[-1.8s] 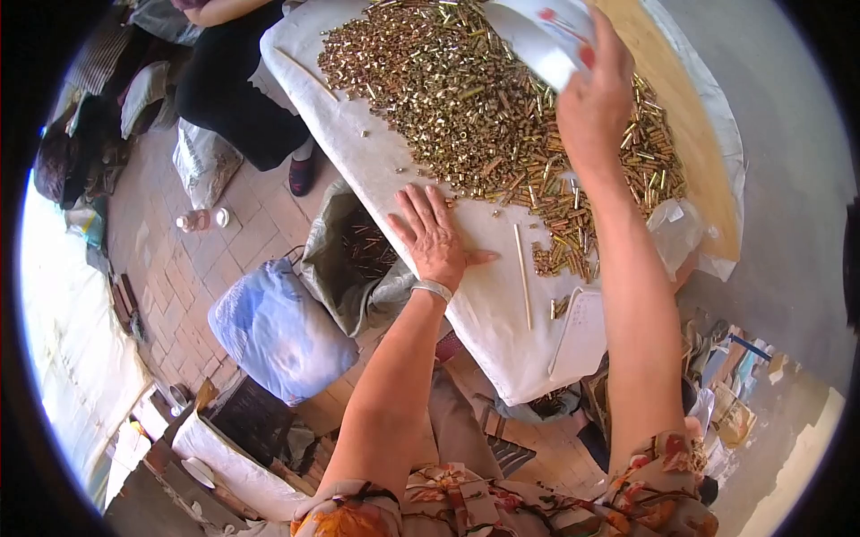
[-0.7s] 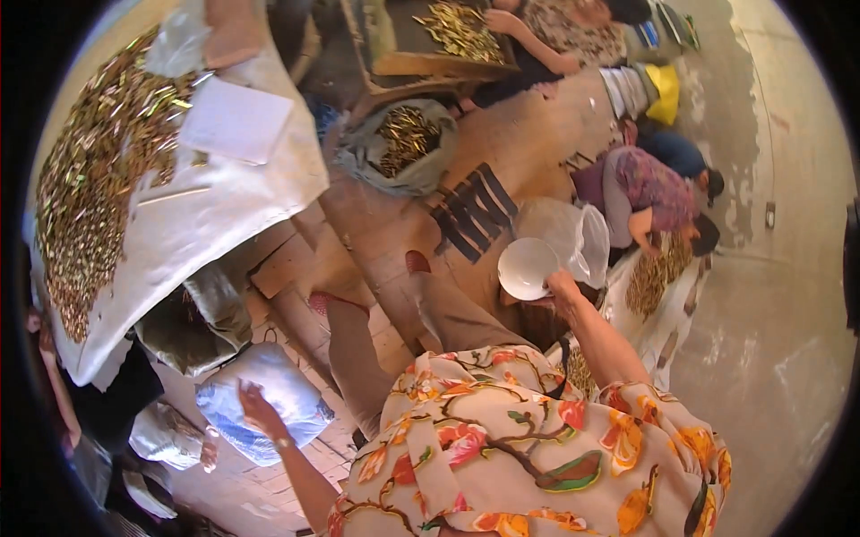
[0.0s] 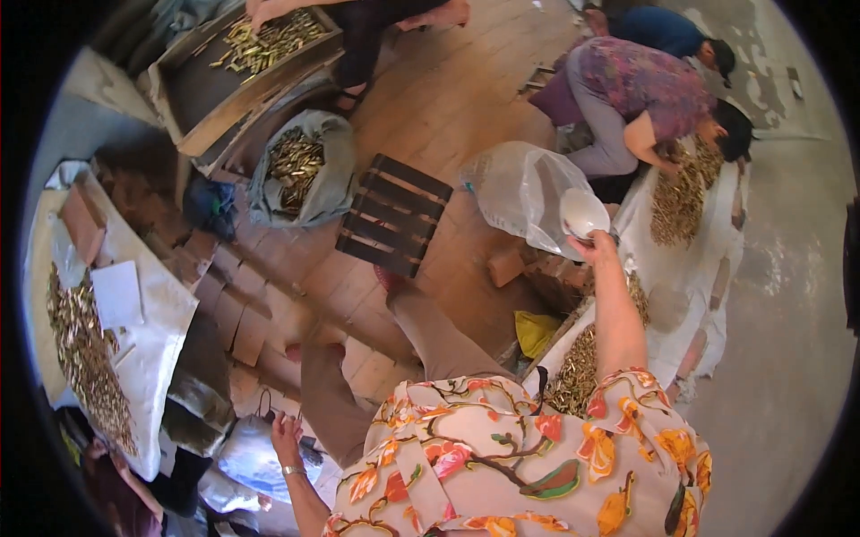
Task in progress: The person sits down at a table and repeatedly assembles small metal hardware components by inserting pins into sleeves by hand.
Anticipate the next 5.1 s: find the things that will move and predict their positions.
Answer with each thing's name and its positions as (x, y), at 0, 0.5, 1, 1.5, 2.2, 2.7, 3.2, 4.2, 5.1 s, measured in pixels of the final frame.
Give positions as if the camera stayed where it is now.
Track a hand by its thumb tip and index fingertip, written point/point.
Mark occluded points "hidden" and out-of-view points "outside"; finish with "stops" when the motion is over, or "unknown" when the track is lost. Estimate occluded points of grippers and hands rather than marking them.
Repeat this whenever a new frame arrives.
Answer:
green woven sack of parts: (199, 396) (199, 396) (199, 396) (199, 396) (199, 396) (199, 396) (199, 396) (208, 402) (176, 433)
left hand: (288, 416)/(284, 410) (364, 423)/(339, 425) (334, 441)/(339, 449) (315, 464)/(322, 462) (180, 527)/(186, 526) (190, 496)/(194, 496) (213, 465)/(214, 462) (218, 428)/(221, 426) (199, 438)/(195, 430)
right hand: (588, 232)/(586, 224) (469, 273)/(468, 278) (422, 308)/(428, 300) (251, 458)/(261, 442) (131, 425)/(144, 421) (167, 429)/(174, 420) (214, 445)/(213, 437) (230, 390)/(235, 385) outside

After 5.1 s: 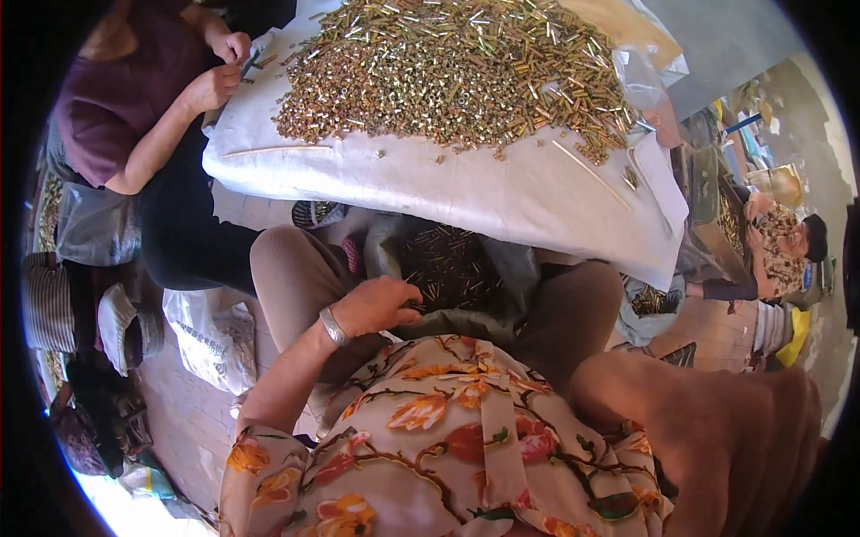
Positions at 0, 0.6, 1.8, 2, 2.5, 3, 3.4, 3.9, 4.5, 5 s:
brass-colored sleeve: hidden hidden (458, 198) (459, 203) (457, 256) (468, 232) (466, 223) (467, 220) hidden hidden
left hand: (417, 316)/(418, 301) (390, 161)/(385, 152) (436, 199)/(430, 181) (435, 206)/(426, 186) (441, 261)/(444, 242) (452, 231)/(455, 228) (446, 216)/(456, 215) (450, 213)/(467, 202) (443, 170)/(438, 161) (448, 174)/(460, 170)

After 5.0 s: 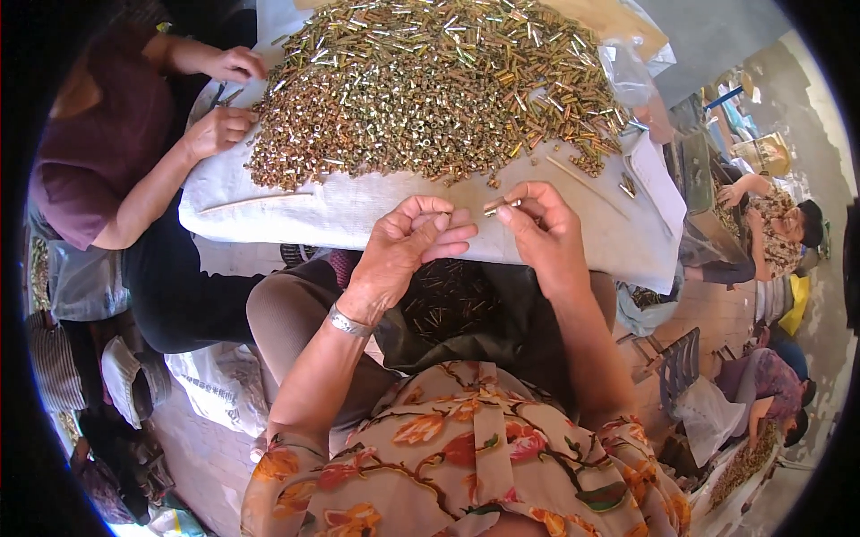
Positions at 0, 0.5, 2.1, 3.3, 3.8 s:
brass-colored sleeve: (500, 207) (485, 225) (478, 237) (467, 241) (480, 246)
small metal insert: (447, 215) (462, 225) (465, 236) hidden hidden
left hand: (442, 215)/(453, 208) (452, 227)/(460, 218) (455, 241)/(462, 229) (441, 235)/(459, 233) (464, 240)/(469, 240)
right hand: (503, 214)/(508, 201) (487, 233)/(494, 219) (490, 244)/(493, 232) (487, 237)/(481, 242) (495, 242)/(496, 241)

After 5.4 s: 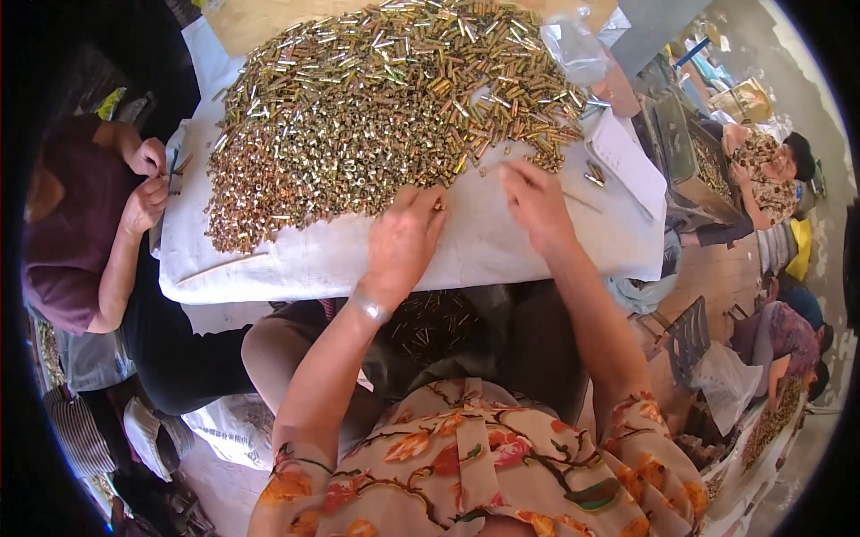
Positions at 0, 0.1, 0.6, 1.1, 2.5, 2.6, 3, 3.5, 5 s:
brass-colored sleeve: hidden hidden (482, 156) (442, 264) (427, 320) (422, 311) hidden hidden hidden
small metal insert: hidden hidden (425, 225) (415, 263) hidden hidden hidden hidden hidden
handful of brass-colored sleeves: hidden hidden (506, 165) (490, 272) (475, 301) (474, 298) (488, 265) hidden (475, 277)
left hand: (445, 222)/(443, 207) (449, 211)/(447, 199) (423, 230)/(424, 218) (406, 272)/(411, 253) (410, 319)/(415, 313) (410, 317)/(416, 311) (403, 251)/(402, 242) (399, 227)/(396, 215) (397, 269)/(389, 249)
right hand: (503, 172)/(499, 177) (500, 138)/(500, 137) (489, 168)/(489, 151) (453, 270)/(457, 253) (440, 306)/(429, 305) (437, 304)/(425, 303) (486, 227)/(476, 235) (484, 177)/(475, 166) (435, 266)/(433, 253)

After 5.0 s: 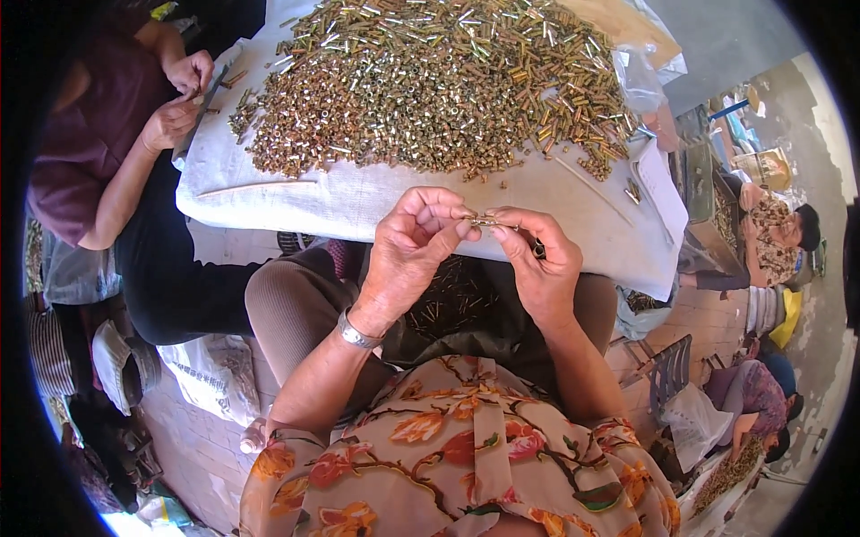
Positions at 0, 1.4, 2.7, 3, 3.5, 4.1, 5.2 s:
brass-colored sleeve: hidden (541, 146) (477, 248) (477, 287) hidden hidden hidden
brass-colored sleeve: hidden hidden hidden hidden hidden (538, 151) (479, 224)
handful of brass-colored sleeves: (536, 247) hidden (534, 250) (524, 269) hidden hidden hidden
left hand: (463, 224)/(459, 204) (458, 186)/(453, 179) (457, 250)/(461, 236) (464, 288)/(467, 279) (465, 206)/(460, 192) (458, 192)/(460, 182) (458, 230)/(452, 201)
right hand: (500, 230)/(501, 217) (535, 149)/(543, 145) (498, 246)/(486, 238) (497, 274)/(480, 275) (491, 265)/(481, 259) (547, 156)/(548, 149) (500, 230)/(489, 216)

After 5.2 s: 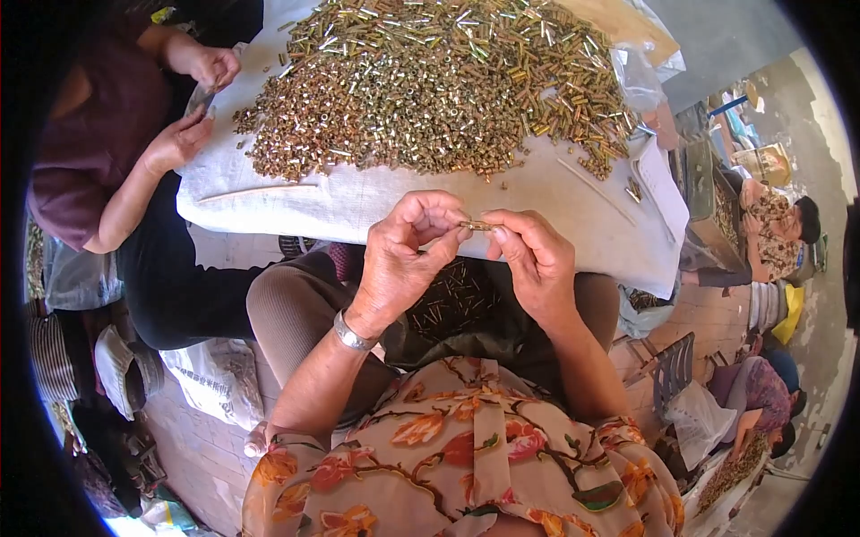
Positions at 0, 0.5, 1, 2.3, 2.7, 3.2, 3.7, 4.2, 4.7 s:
brass-colored sleeve: (480, 226) (479, 267) hidden hidden hidden hidden hidden hidden hidden
brass-colored sleeve: hidden hidden hidden hidden hidden (501, 192) (487, 254) (474, 293) (469, 354)
small metal insert: hidden hidden hidden hidden hidden (463, 201) (462, 251) (457, 294) hidden
left hand: (459, 232)/(453, 203) (469, 273)/(480, 255) (453, 212)/(448, 200) (484, 192)/(485, 182) (483, 187)/(483, 180) (456, 206)/(458, 195) (452, 258)/(453, 244) (451, 303)/(444, 282) (460, 357)/(467, 344)
right hand: (501, 231)/(490, 217) (499, 259)/(479, 259) (568, 64)/(569, 55) (524, 125)/(531, 112) (522, 152)/(527, 129) (517, 201)/(504, 186) (498, 259)/(500, 244) (492, 304)/(493, 287) (490, 337)/(474, 334)

